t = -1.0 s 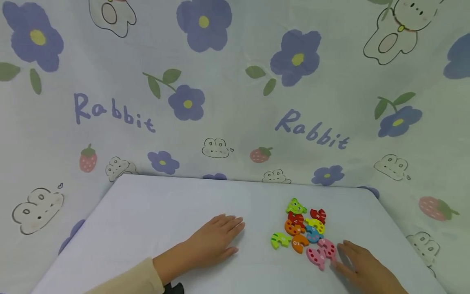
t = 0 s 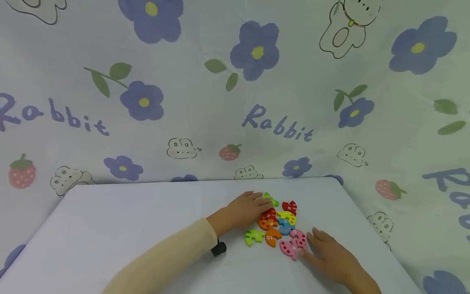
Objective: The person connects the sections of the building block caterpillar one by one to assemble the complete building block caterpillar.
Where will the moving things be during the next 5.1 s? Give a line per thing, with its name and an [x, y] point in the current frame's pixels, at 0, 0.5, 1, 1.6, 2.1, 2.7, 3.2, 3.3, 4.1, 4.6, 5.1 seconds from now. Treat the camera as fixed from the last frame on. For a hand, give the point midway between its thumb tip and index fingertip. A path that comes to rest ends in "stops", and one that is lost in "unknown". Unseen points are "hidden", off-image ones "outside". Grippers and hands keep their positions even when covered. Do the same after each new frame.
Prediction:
green caterpillar head block: [269, 200] [259, 195] [246, 194] [226, 209] [208, 230] [185, 248] [153, 259] [151, 261] [146, 265] stops
red number 2 block: [269, 214] [269, 214] [269, 214] [269, 214] [269, 214] [269, 214] [269, 214] [269, 214] [266, 212] [264, 210] [258, 208]
left hand: [262, 215] [252, 207] [238, 206] [220, 218] [202, 234] [178, 254] [147, 265] [145, 268] [138, 271] stops
right hand: [299, 249] [300, 249] [300, 250] [300, 252] [299, 252] [285, 231] [273, 219] [272, 221] [264, 219] [261, 218] [254, 213]

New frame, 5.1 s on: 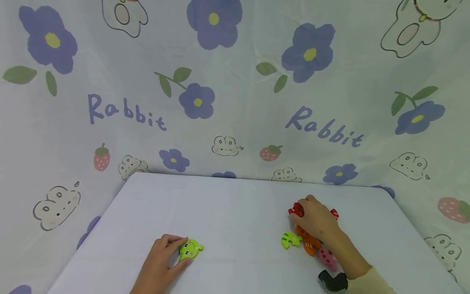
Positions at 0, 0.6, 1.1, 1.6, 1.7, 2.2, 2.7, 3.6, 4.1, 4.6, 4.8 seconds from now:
red number 2 block: [297, 211] [273, 215] [251, 225] [234, 233] [232, 235] [220, 242] [207, 245] stops
right hand: [292, 215] [266, 221] [244, 230] [227, 240] [225, 241] [212, 249] [199, 252] [196, 251] [196, 251] [209, 250] [220, 247]

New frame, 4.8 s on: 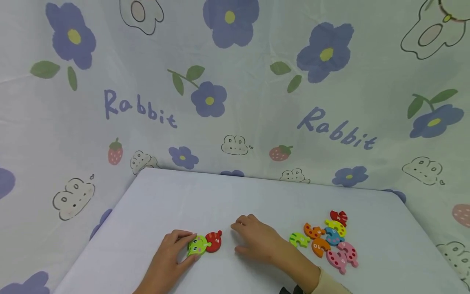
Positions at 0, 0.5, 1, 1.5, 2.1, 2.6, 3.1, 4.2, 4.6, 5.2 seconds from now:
orange block with red dots: [314, 231] [314, 231] [314, 231] [313, 229] [309, 229] [311, 231] [312, 229] [270, 230] [246, 232] [228, 239]
right hand: [229, 244] [258, 232] [293, 226] [310, 237] [305, 235] [305, 236] [305, 233] [263, 233] [237, 236] [218, 244]

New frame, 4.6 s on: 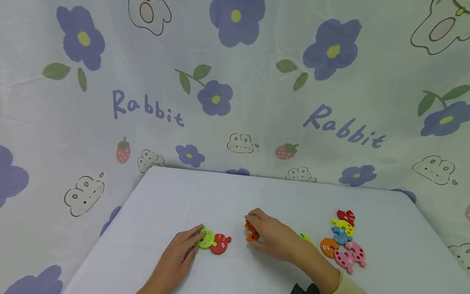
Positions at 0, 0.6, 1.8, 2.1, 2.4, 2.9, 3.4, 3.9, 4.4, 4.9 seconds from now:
orange block with red dots: [252, 230] [234, 237] [230, 239] stops
green striped block: [306, 239] [306, 239] [306, 239] [306, 239] [306, 239] [306, 239] [305, 241] [303, 241] [300, 240] [282, 232]
right hand: [243, 235] [223, 242] [224, 244] [234, 245] [245, 242] [280, 242] [302, 251] [301, 248] [297, 246] [278, 237]

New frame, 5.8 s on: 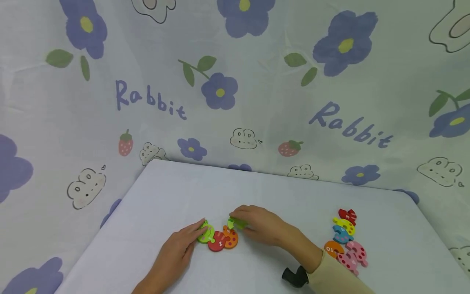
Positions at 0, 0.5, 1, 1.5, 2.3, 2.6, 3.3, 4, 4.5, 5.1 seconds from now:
green striped block: [237, 223] [226, 220] [227, 220] [244, 219] [269, 222] stops
pink block with red dots: [347, 261] [347, 261] [347, 261] [347, 261] hidden hidden [348, 257] [350, 260] [352, 260] [329, 236]
right hand: [231, 227] [220, 225] [221, 226] [239, 223] [281, 232] [305, 235] [342, 261] [343, 268] [345, 266] [321, 242]

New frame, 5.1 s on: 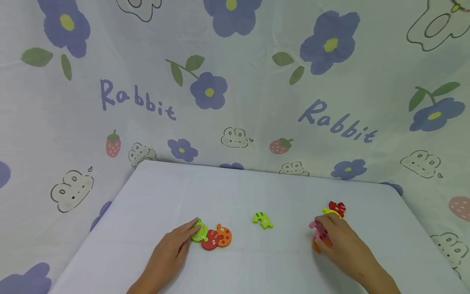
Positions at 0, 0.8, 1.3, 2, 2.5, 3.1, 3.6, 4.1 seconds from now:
orange block with red dots: [224, 237] [224, 237] [224, 237] [224, 237] [220, 243] [217, 248] stops
pink block with red dots: [320, 230] [253, 217] [224, 223] [220, 226] [221, 230] [223, 232] stops
right hand: [312, 236] [247, 222] [217, 228] [213, 233] [212, 242] [213, 250] [244, 220] [257, 224]

